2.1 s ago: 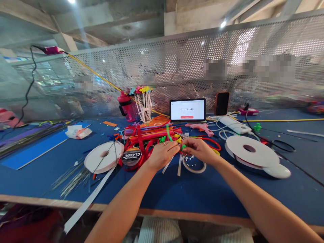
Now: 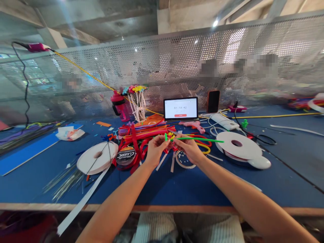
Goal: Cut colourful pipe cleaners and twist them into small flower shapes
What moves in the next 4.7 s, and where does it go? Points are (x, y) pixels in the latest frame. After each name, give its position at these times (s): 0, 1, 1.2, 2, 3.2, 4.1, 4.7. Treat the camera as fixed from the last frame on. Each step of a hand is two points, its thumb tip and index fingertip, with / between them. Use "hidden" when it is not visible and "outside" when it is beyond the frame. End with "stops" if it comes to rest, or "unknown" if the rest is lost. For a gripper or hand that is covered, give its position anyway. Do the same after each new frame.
green pipe cleaner: (193, 139) (171, 121) (157, 115) (165, 115) hidden hidden (173, 136)
yellow and red handled scissors: (200, 144) (194, 136) (192, 141) (175, 148) (179, 140) (194, 144) (201, 146)
small green pipe cleaner flower: hidden hidden hidden hidden (147, 131) (157, 140) (157, 140)
left hand: (170, 141)/(168, 140) (157, 134)/(156, 134) (149, 131)/(148, 133) (156, 133)/(154, 134) (153, 131)/(154, 134) (160, 123)/(163, 125) (166, 137)/(167, 137)
right hand: (175, 140)/(175, 142) (190, 137)/(195, 136) (185, 144)/(189, 137) (171, 150)/(176, 155) (177, 141)/(182, 144) (190, 140)/(195, 136) (180, 138)/(182, 144)

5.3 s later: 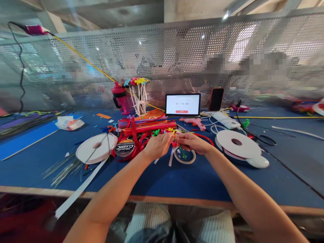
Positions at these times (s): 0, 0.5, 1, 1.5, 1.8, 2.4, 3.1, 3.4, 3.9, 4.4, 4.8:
green pipe cleaner: (178, 145) (179, 141) (176, 138) (174, 136) (175, 136) (175, 137) (173, 136) (176, 141) (176, 138) stops
left hand: (170, 140)/(172, 136) (175, 152)/(176, 144) (171, 141)/(172, 140) (172, 135)/(171, 139) (175, 137)/(173, 141) (171, 139)/(171, 141) (175, 137)/(172, 140) (172, 144)/(172, 147) (174, 137)/(170, 141) (175, 138)/(171, 142) (174, 139)/(172, 144)
right hand: (176, 140)/(179, 146) (179, 130)/(181, 138) (177, 132)/(180, 140) (177, 133)/(178, 139) (177, 131)/(177, 140) (179, 130)/(176, 143) (176, 141)/(174, 143) (177, 138)/(175, 144) (178, 140)/(175, 142) (179, 142)/(175, 142) (177, 137)/(177, 141)

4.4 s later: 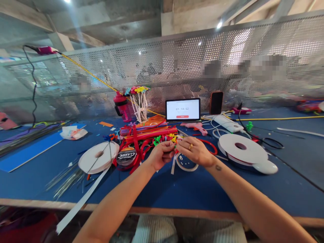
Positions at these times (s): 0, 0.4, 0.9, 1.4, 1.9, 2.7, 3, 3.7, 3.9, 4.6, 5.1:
green pipe cleaner: (176, 144) (175, 144) (175, 144) (175, 142) (175, 146) (173, 151) (174, 150) (172, 152) (173, 150) (174, 154) (172, 154)
left hand: (175, 145)/(172, 149) (174, 146)/(173, 151) (174, 149)/(174, 151) (174, 150)/(174, 152) (175, 148)/(175, 152) (170, 146)/(172, 156) (174, 149)/(174, 152) (176, 154)/(173, 156) (175, 153)/(173, 155) (172, 150)/(171, 152) (170, 148)/(170, 151)
right hand: (179, 149)/(176, 149) (177, 144)/(177, 148) (177, 143)/(178, 149) (178, 141)/(179, 149) (179, 145)/(176, 148) (176, 145)/(178, 147) (173, 145)/(176, 148) (173, 141)/(173, 149) (174, 140)/(174, 147) (172, 142)/(176, 151) (173, 144)/(176, 148)

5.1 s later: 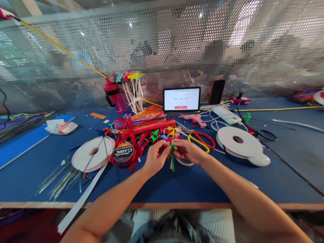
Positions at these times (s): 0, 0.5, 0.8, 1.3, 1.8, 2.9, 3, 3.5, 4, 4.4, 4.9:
green pipe cleaner: (173, 154) (173, 154) (172, 153) (172, 155) (167, 153) (168, 148) (169, 146) (169, 145) (171, 155) (172, 154) (168, 149)
right hand: (174, 143)/(177, 147) (174, 147)/(178, 149) (174, 147)/(178, 149) (172, 151)/(176, 153) (172, 151)/(170, 147) (174, 147)/(174, 146) (174, 147)/(173, 146) (174, 148)/(173, 147) (172, 147)/(174, 147) stops

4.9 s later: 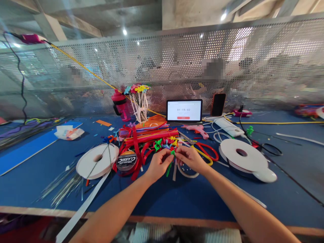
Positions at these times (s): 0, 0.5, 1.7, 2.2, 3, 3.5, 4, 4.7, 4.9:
green pipe cleaner: (172, 159) (176, 161) (175, 157) (176, 157) (169, 153) (176, 151) (176, 156) (172, 153) (173, 152)
left hand: (174, 155)/(173, 158) (173, 156)/(173, 160) (176, 158)/(173, 163) (176, 160)/(173, 162) (172, 154)/(169, 153) (174, 157)/(173, 155) (172, 157)/(174, 158) (171, 160)/(173, 158) (170, 159)/(172, 157)
right hand: (176, 155)/(177, 158) (175, 155)/(177, 159) (176, 154)/(177, 156) (176, 152)/(177, 157) (176, 152)/(177, 153) (177, 152)/(178, 151) (176, 157)/(177, 159) (175, 159)/(172, 158) (174, 160)/(174, 158)

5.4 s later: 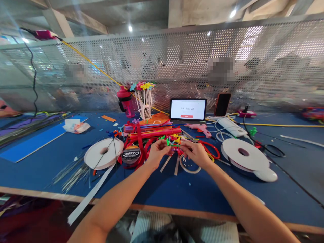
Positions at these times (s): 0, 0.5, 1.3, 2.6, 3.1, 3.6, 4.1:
green pipe cleaner: (172, 144) (171, 144) (160, 135) (164, 134) (164, 133) (165, 135) (166, 135)
yellow and red handled scissors: (204, 148) (204, 148) (204, 133) (183, 152) stops
left hand: (172, 147)/(168, 144) (171, 147)/(170, 147) (159, 137)/(160, 139) (164, 141)/(163, 140) stops
right hand: (181, 148)/(179, 149) (189, 142)/(187, 141) (201, 138)/(203, 142) (179, 153)/(184, 154) (179, 155)/(185, 155) stops

